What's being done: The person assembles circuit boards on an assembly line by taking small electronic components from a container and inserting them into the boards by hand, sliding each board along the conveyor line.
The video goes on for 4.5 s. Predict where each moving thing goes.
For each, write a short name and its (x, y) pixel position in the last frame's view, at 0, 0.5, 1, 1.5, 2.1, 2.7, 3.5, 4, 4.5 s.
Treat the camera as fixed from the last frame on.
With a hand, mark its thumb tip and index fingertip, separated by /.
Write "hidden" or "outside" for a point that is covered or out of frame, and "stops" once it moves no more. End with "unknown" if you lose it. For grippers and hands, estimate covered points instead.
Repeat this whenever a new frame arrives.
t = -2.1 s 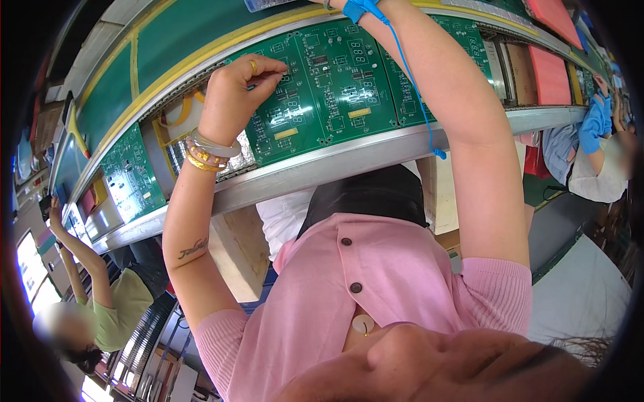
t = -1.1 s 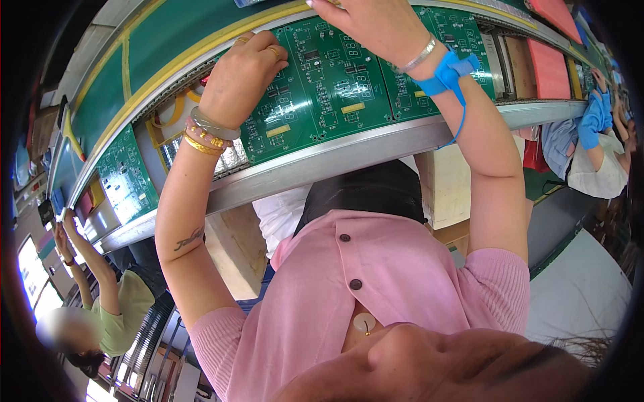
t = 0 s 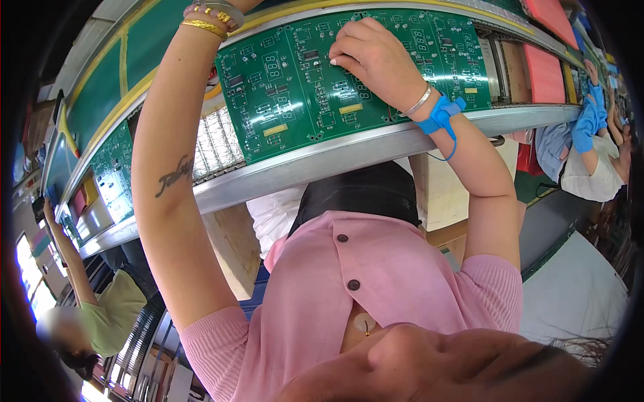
left hand: outside (257, 78)/(261, 66) (278, 84)/(277, 73) (286, 80)/(282, 72) outside (259, 6)/outside (249, 88)/(245, 79) (252, 86)/(249, 79) (264, 105)/(268, 90)
right hand: (336, 62)/(338, 55) (287, 25)/(287, 19) outside outside (348, 58)/(347, 52) (340, 62)/(341, 56) outside (279, 20)/(284, 11) (284, 68)/(283, 63)

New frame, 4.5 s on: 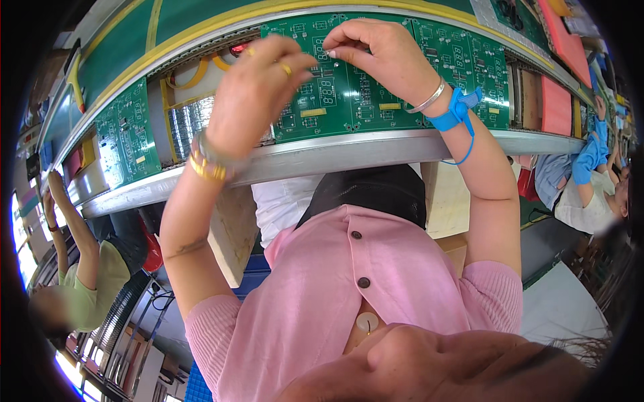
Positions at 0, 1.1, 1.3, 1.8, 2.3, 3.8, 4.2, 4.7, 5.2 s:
green circuit board: (344, 75) (344, 75) (344, 75) (344, 75) (344, 75) (524, 104) (549, 102) stops
green circuit board: (126, 136) (126, 136) (126, 136) (126, 136) (126, 136) (150, 107) (272, 77) (328, 76) (328, 76)
left hand: (309, 86)/(317, 71) (335, 342)/(345, 336) (288, 358)/(269, 364) (263, 379)/(247, 392) (265, 367)/(238, 386) (120, 159)/(119, 145) (211, 128)/(203, 119) (257, 48)/(243, 48) outside
right hand: (333, 55)/(333, 50) (325, 65)/(313, 60) (323, 63)/(312, 60) (314, 67)/(307, 64) (318, 58)/(312, 51) (454, 117)/(451, 100) outside outside outside

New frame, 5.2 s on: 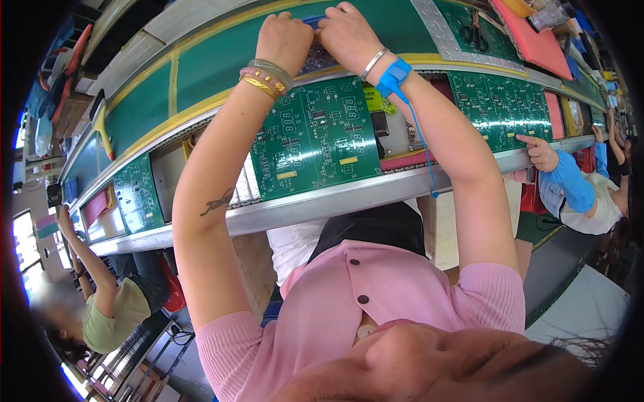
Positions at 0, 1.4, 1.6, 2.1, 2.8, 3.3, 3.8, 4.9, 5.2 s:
blue plastic component bin: (316, 48) (300, 63) stops
left hand: (296, 39)/(297, 42) (291, 136)/(296, 126) (297, 133)/(302, 124) (303, 118)/(301, 112) (308, 119)/(306, 112) (305, 48)/(299, 50) (303, 50)/(304, 49) (292, 115)/(293, 112) (292, 136)/(296, 127)
right hand: (324, 38)/(330, 41) (379, 106)/(377, 101) (377, 109)/(371, 104) (318, 44)/(323, 45) (336, 58)/(334, 59) (384, 116)/(380, 111) (384, 117)/(381, 112) (340, 71)/(340, 70) (306, 41)/(312, 44)

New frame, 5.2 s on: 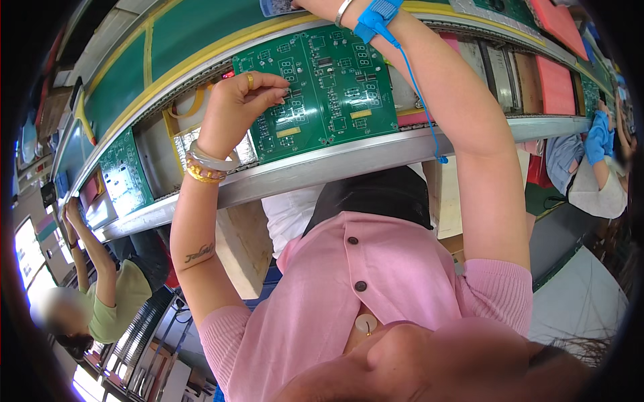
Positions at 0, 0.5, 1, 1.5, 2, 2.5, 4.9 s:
left hand: (279, 94)/(283, 85) (293, 87)/(293, 79) (295, 85)/(296, 76) (293, 6)/(298, 0) outside (262, 64)/(267, 53) outside
right hand: outside outside outside (350, 64)/(350, 61) (350, 71)/(350, 65) (339, 41)/(341, 34) (359, 64)/(359, 60)

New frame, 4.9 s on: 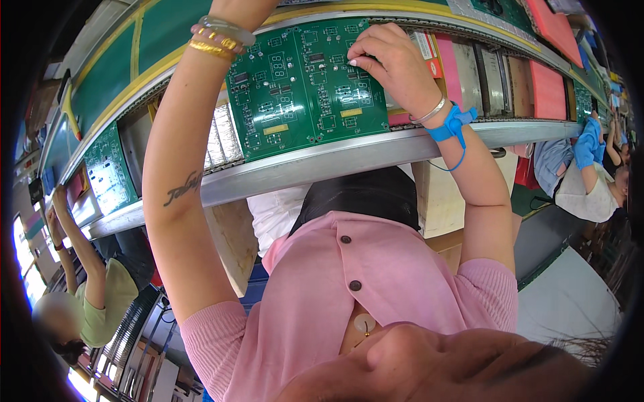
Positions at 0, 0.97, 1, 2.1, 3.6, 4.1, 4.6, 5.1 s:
left hand: outside (250, 84)/(247, 76) (251, 84)/(248, 76) (224, 81)/(225, 68) outside outside (260, 56)/(262, 56) (238, 104)/(243, 96)
right hand: (354, 61)/(355, 57) outside outside (260, 161)/(248, 151) (387, 106)/(384, 97) (393, 85)/(387, 78) (373, 61)/(371, 54) (368, 59)/(366, 54)

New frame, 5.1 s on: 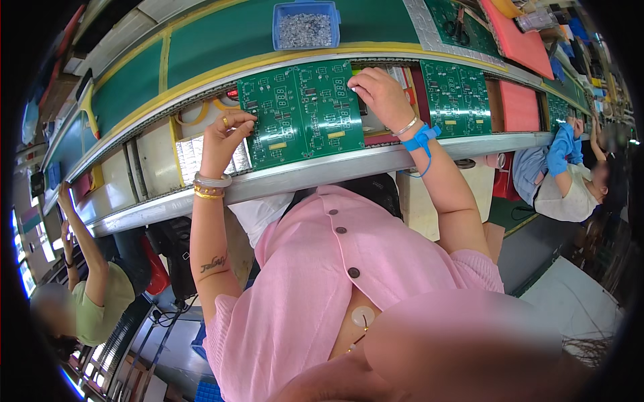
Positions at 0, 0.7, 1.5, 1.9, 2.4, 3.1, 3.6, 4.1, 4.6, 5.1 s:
left hand: (250, 123)/(254, 117) (263, 119)/(264, 110) (296, 96)/(299, 90) (290, 97)/(299, 91) (289, 99)/(299, 95) (300, 30)/(298, 27) (300, 23)/(294, 23) (285, 97)/(285, 90) (280, 112)/(280, 107) (295, 107)/(291, 102)
right hand: (355, 91)/(354, 86) (327, 32)/(326, 29) (317, 38)/(313, 31) (341, 65)/(341, 59) (365, 94)/(364, 86) (369, 95)/(367, 87) (368, 100)/(366, 94) (363, 102)/(357, 96) (304, 24)/(308, 27) (299, 27)/(304, 27)

